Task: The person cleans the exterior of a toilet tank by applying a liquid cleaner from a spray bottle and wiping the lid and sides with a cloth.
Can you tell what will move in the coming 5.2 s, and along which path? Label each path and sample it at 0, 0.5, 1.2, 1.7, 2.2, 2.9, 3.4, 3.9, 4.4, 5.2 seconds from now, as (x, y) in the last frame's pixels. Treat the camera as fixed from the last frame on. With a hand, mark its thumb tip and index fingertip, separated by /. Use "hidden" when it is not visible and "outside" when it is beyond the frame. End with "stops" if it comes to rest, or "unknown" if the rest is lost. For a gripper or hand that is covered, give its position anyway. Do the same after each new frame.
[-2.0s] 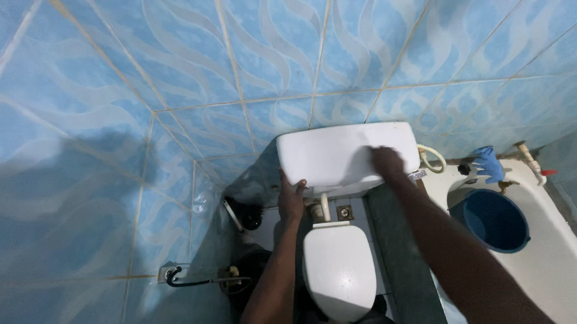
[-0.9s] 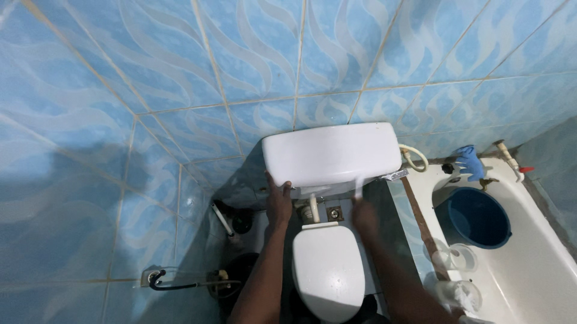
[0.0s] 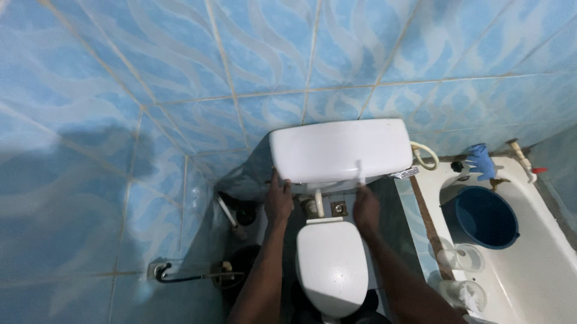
white and yellow toothbrush: (362, 178) (319, 158) (320, 141) (288, 135) (276, 146) (303, 184) (315, 191) (316, 187) (335, 175) (382, 160)
left hand: (289, 179)/(273, 166) (288, 183)/(272, 169) (289, 178)/(275, 166) (288, 178)/(274, 166) (288, 175)/(282, 178) (281, 184)/(284, 183) (285, 172)/(282, 181) (284, 170)/(281, 179) (287, 168)/(277, 169) (302, 162)/(268, 165)
right hand: (357, 188)/(354, 188) (320, 172)/(319, 174) (324, 147)/(328, 153) (291, 138)/(304, 148) (281, 148)/(297, 150) (308, 188)/(319, 190) (320, 199)/(316, 204) (321, 199)/(321, 198) (346, 191)/(339, 179) (379, 167)/(384, 173)

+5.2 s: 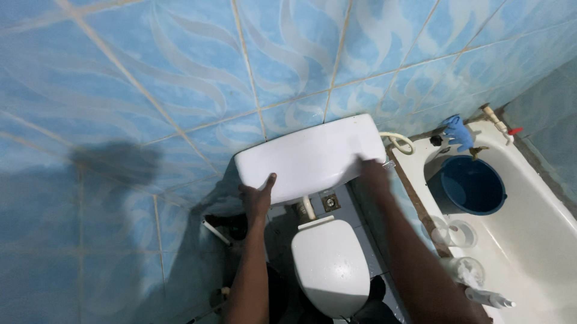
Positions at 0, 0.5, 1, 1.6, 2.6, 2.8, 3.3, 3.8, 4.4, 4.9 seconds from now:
white and yellow toothbrush: (358, 155) (366, 130) (375, 129) (347, 128) (362, 122) (300, 143) (354, 134) (351, 158) (357, 167) (344, 175)
left hand: (275, 177)/(242, 186) (295, 184)/(252, 161) (294, 184)/(250, 160) (290, 181)/(241, 166) (289, 181)/(238, 170) (290, 181)/(239, 170) (285, 182)/(235, 171) (283, 185)/(235, 173) (283, 187)/(235, 175) (280, 186)/(238, 176)
right hand: (357, 163)/(363, 167) (359, 141)/(362, 144) (377, 133)/(383, 142) (351, 134)/(349, 131) (364, 128)/(371, 139) (309, 155)/(311, 155) (356, 137)/(357, 137) (356, 168)/(355, 165) (359, 182)/(360, 186) (347, 190)/(350, 191)

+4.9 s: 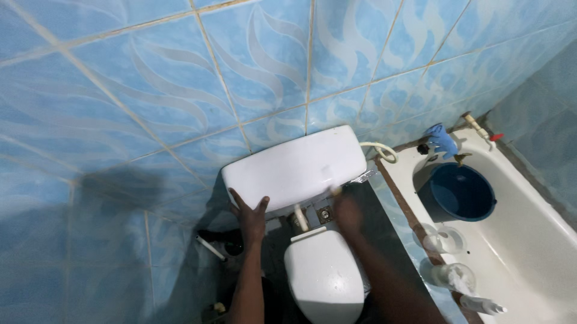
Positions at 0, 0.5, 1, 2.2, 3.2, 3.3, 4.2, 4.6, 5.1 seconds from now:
white and yellow toothbrush: (333, 184) (352, 174) (320, 194) (296, 204) (325, 170) (328, 163) (343, 133) (277, 164) (347, 141)
left hand: (269, 198)/(228, 190) (268, 201)/(229, 191) (258, 201)/(231, 188) (259, 190)/(232, 182) (309, 202)/(282, 165) (310, 201)/(281, 164) (309, 199)/(280, 163) (308, 197)/(274, 169) (293, 202)/(270, 183)
right hand: (336, 199)/(340, 200) (352, 188)/(352, 195) (322, 202)/(320, 200) (306, 216)/(305, 213) (337, 177)/(344, 183) (337, 169)/(344, 177) (344, 143)/(346, 143) (287, 173)/(286, 174) (346, 142)/(358, 152)

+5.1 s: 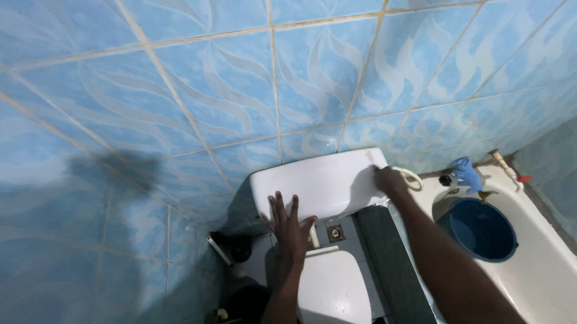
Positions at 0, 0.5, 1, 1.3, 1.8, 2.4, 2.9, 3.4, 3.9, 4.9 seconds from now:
white and yellow toothbrush: (373, 164) (273, 176) (262, 175) (261, 172) (285, 169) (310, 180) (357, 177) (369, 196) (364, 208) (392, 211)
left hand: (316, 218)/(297, 195) (305, 215)/(291, 199) (297, 215)/(291, 201) (295, 216)/(291, 202) (293, 218)/(289, 207) (293, 221)/(287, 220) (287, 221)/(286, 222) (292, 222)/(283, 211) (307, 226)/(288, 207) (308, 227)/(288, 207)
right hand: (373, 165)/(382, 177) (277, 182)/(287, 186) (265, 183)/(278, 189) (261, 181)/(275, 182) (285, 179)/(297, 183) (316, 185)/(320, 186) (355, 187)/(360, 195) (370, 212)/(371, 207) (365, 218)/(366, 227) (390, 217)/(382, 234)

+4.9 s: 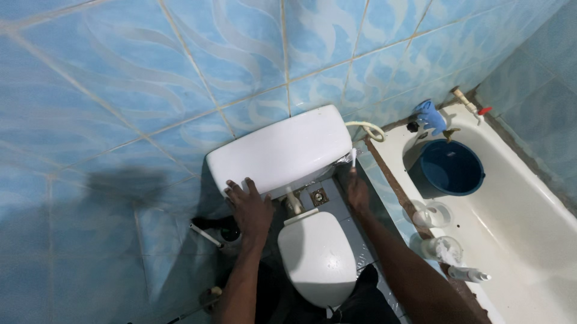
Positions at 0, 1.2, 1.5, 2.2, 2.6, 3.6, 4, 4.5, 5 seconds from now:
white and yellow toothbrush: (353, 163) (324, 165) (326, 152) (295, 149) (330, 117) (256, 152) (331, 129) (320, 153) (397, 227)
left hand: (268, 195)/(245, 180) (260, 192)/(246, 180) (260, 192)/(246, 180) (258, 190)/(246, 179) (258, 190)/(246, 178) (259, 191)/(246, 179) (261, 192)/(247, 178) (260, 194)/(245, 178) (313, 210)/(305, 196)
right hand: (352, 169)/(349, 188) (328, 176)/(330, 186) (331, 167)/(334, 154) (307, 157)/(304, 155) (332, 130)/(335, 131) (271, 159)/(273, 160) (335, 140)/(338, 140) (326, 163)/(327, 166) (396, 243)/(398, 246)

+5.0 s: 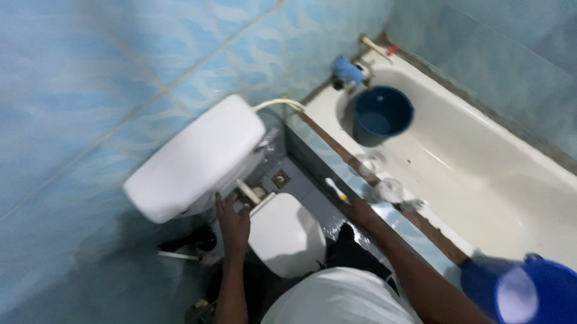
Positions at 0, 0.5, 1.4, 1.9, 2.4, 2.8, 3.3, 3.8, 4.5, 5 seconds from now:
white and yellow toothbrush: (338, 191) (381, 177) (371, 164) stops
white cloth: (386, 192) (386, 192) (396, 184) (410, 182) (286, 136) (204, 140) (203, 113) (202, 101) (234, 88) (188, 154)
left hand: (247, 207)/(236, 197) (334, 222)/(329, 213) (349, 228)/(343, 222) (343, 220)/(338, 216) (240, 186)/(218, 174) (204, 188)/(161, 168) (207, 191)/(162, 166) (208, 192)/(155, 172) (209, 192)/(158, 172) (196, 197)/(148, 183)
right hand: (342, 205)/(347, 206) (388, 193)/(388, 189) (389, 198)/(388, 189) (421, 185)/(418, 186) (305, 137)/(299, 128) (211, 164)/(203, 142) (207, 128)/(207, 115) (211, 108)/(205, 97) (238, 99)/(240, 87) (208, 170)/(189, 159)

